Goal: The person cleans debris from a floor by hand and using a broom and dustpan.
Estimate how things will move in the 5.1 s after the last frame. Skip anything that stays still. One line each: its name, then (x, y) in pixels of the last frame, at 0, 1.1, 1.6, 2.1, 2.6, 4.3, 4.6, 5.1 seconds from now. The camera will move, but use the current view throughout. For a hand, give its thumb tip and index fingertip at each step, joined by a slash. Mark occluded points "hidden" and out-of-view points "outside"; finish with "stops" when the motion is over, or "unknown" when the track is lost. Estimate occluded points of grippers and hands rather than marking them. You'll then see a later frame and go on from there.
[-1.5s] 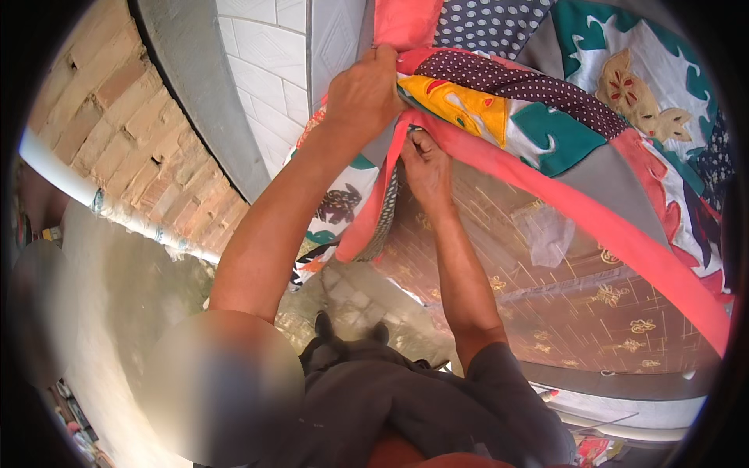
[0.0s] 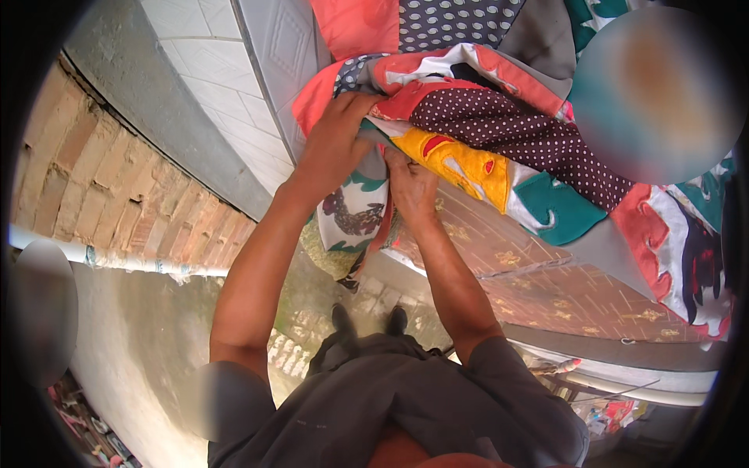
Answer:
colorful patchwork door curtain: (515, 135) (503, 133) (498, 135) (561, 133) (607, 105) (667, 182) stops
brown embroidered mesh curtain: (585, 302) (585, 302) (585, 302) (585, 302) (585, 302) (585, 302) (585, 302) (632, 300)
left hand: (367, 139)/(379, 99) (366, 138)/(363, 115) (358, 144)/(354, 126) (348, 137)/(346, 119) (349, 138)/(343, 122) (485, 299)/(499, 276) (554, 275)/(558, 243) (585, 251)/(581, 220)
right hand: (386, 154)/(388, 138) (385, 157)/(382, 149) (375, 156)/(377, 145) (378, 164)/(381, 156) (415, 221)/(421, 208) (480, 374)/(485, 370) (497, 386)/(503, 382) (507, 392)/(513, 388)

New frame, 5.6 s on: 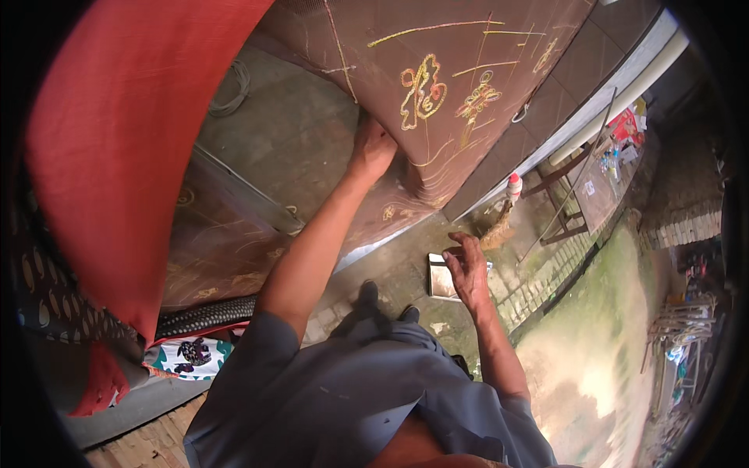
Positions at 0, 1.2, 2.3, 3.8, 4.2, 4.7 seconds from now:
brown embroidered mesh curtain: (445, 105) (402, 102) (409, 92) (438, 73) (441, 82) (431, 82)
white curtain hook: (520, 113) (520, 113) (537, 130) (527, 135) (523, 128) (515, 126)
left hand: (403, 126)/(397, 104) (419, 201)/(419, 183) (484, 103)/(482, 99) (524, 125)/(522, 125) (522, 126)/(521, 120) (478, 130)/(483, 116)
right hand: (450, 255)/(455, 236) (459, 160)/(463, 153) (539, 138)/(534, 143) (526, 135)/(516, 137) (519, 137)/(509, 139) (522, 211)/(516, 212)

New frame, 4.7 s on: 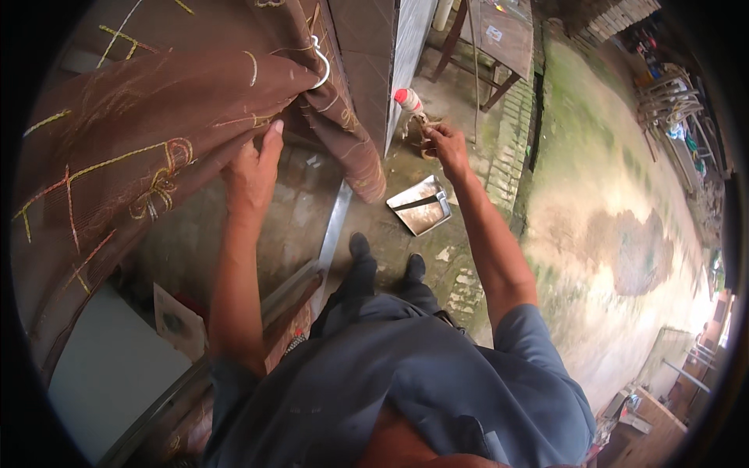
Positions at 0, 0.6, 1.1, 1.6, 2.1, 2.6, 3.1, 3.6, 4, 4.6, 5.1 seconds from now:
brown embroidered mesh curtain: (199, 117) (289, 90) stops
straw broom with red-tipped handle: (421, 119) (402, 98) (404, 111) (401, 205) (348, 242) (307, 258) (287, 270) (227, 280) (196, 275) (168, 223) (152, 198)
long-handled metal dustpan: (420, 206) (420, 206) (420, 206) (420, 206) (420, 206) (411, 210) (403, 213) (345, 238) (299, 231) (271, 193) (227, 178)
left hand: (275, 129)/(266, 105) (304, 272)/(298, 256) (336, 259)/(333, 249) (383, 217)/(397, 222) (351, 255)/(361, 256) (324, 280)/(336, 278) (316, 286)/(326, 281) (299, 279)/(305, 269) (284, 275)/(285, 262) (246, 239)/(247, 233) (204, 212)/(208, 208)
right hand: (425, 127)/(421, 131) (400, 104)/(401, 93) (422, 134)/(423, 125) (394, 245)/(396, 228) (399, 237)/(405, 219) (439, 204)/(448, 194) (418, 213)/(426, 204) (372, 230)/(362, 215) (328, 217)/(316, 202) (288, 164)/(282, 152) (250, 146)/(249, 135)

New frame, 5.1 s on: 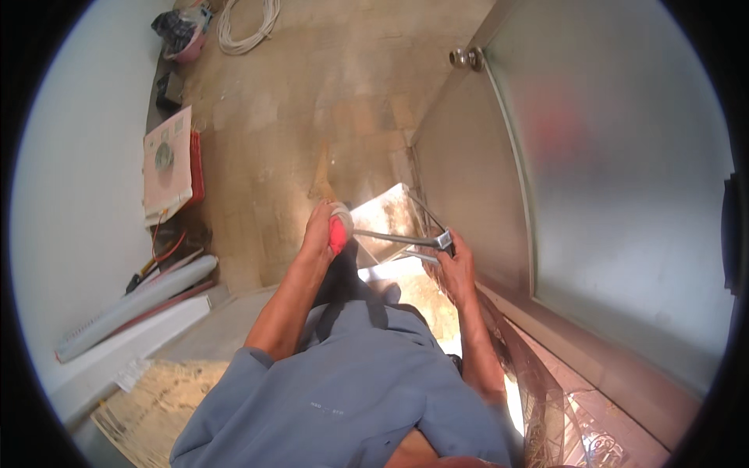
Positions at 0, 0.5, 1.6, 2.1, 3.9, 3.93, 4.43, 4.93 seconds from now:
straw broom with red-tipped handle: (329, 197) (321, 151) (287, 67) (312, 32) (381, 15) (382, 16) (391, 26) (396, 39)
long-handled metal dustpan: (389, 225) (381, 171) (388, 73) (410, 59) (412, 116) (410, 120) (393, 161) (379, 201)
metal door with frosted glass: (550, 199) (550, 199) (550, 199) (550, 199) (483, 187) (482, 193) (452, 240) (443, 292)
left hand: (328, 202)/(334, 201) (321, 145)/(325, 143) (276, 79)/(282, 81) (297, 35)/(302, 41) (363, 3)/(365, 11) (363, 2)/(365, 11) (375, 11)/(377, 19) (381, 21)/(383, 30)
right hand: (441, 251)/(448, 230) (432, 180)/(439, 166) (419, 54)/(430, 51) (438, 46)/(452, 47) (411, 123)/(425, 139) (407, 127)/(420, 143) (367, 181)/(373, 190) (342, 237)/(344, 241)

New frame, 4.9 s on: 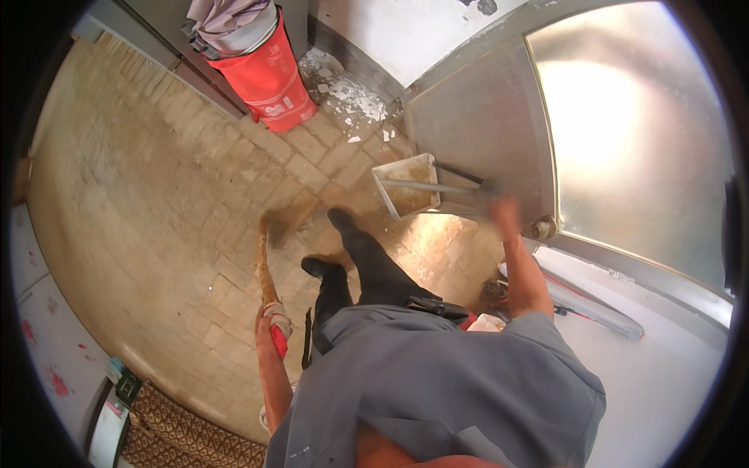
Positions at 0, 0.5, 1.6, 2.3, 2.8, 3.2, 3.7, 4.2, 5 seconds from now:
straw broom with red-tipped handle: (266, 283) (271, 278) (252, 305) (302, 235) (436, 209) (444, 238) (420, 274) (412, 264) (404, 252)
long-handled metal dustpan: (407, 186) (416, 191) (285, 196) stops
metal door with frosted glass: (550, 135) (578, 176) stops
left hand: (267, 314)/(265, 303) (271, 312)/(268, 298) (256, 354)/(248, 341) (296, 313)/(289, 281) (369, 255)/(356, 234) (312, 245)/(298, 222) (275, 263)/(263, 240) (255, 278)/(245, 258) (258, 291)/(246, 272)
right hand: (491, 203)/(491, 200) (453, 192)/(460, 179) (280, 231)/(280, 217) (283, 265)/(277, 264) (422, 219)/(419, 223) (437, 258)/(434, 261) (406, 282)/(403, 286) (406, 287)/(404, 289) (389, 270)/(391, 268)

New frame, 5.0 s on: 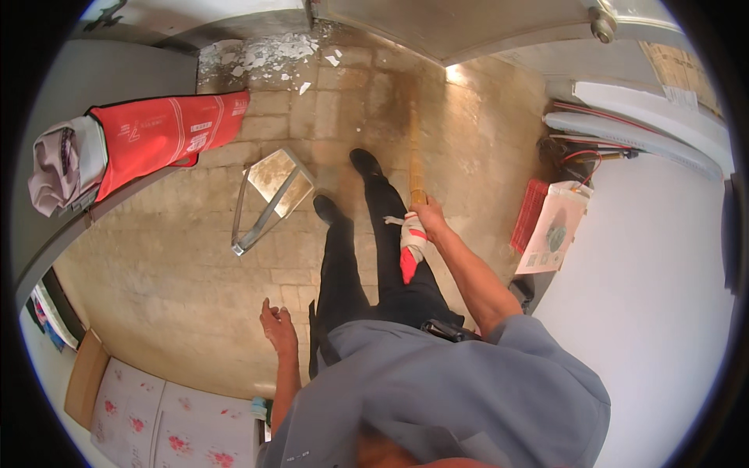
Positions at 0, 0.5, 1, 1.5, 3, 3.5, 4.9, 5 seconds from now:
straw broom with red-tipped handle: (417, 175) (402, 147) (396, 108) (382, 88) (346, 105) (336, 123) (340, 166) (343, 158)
left hand: (283, 310)/(265, 299) (289, 316)/(271, 307) (302, 316)/(283, 308) (317, 318)/(297, 313) (313, 314)/(297, 309) (317, 320)/(302, 315) (244, 241)/(254, 238) (249, 231)/(258, 224)
right hand: (409, 206)/(412, 199) (408, 185)/(414, 170) (409, 141)/(413, 126) (399, 114)/(400, 103) (363, 138)/(366, 125) (342, 153)/(344, 143) (354, 184)/(354, 188) (365, 187)/(363, 180)

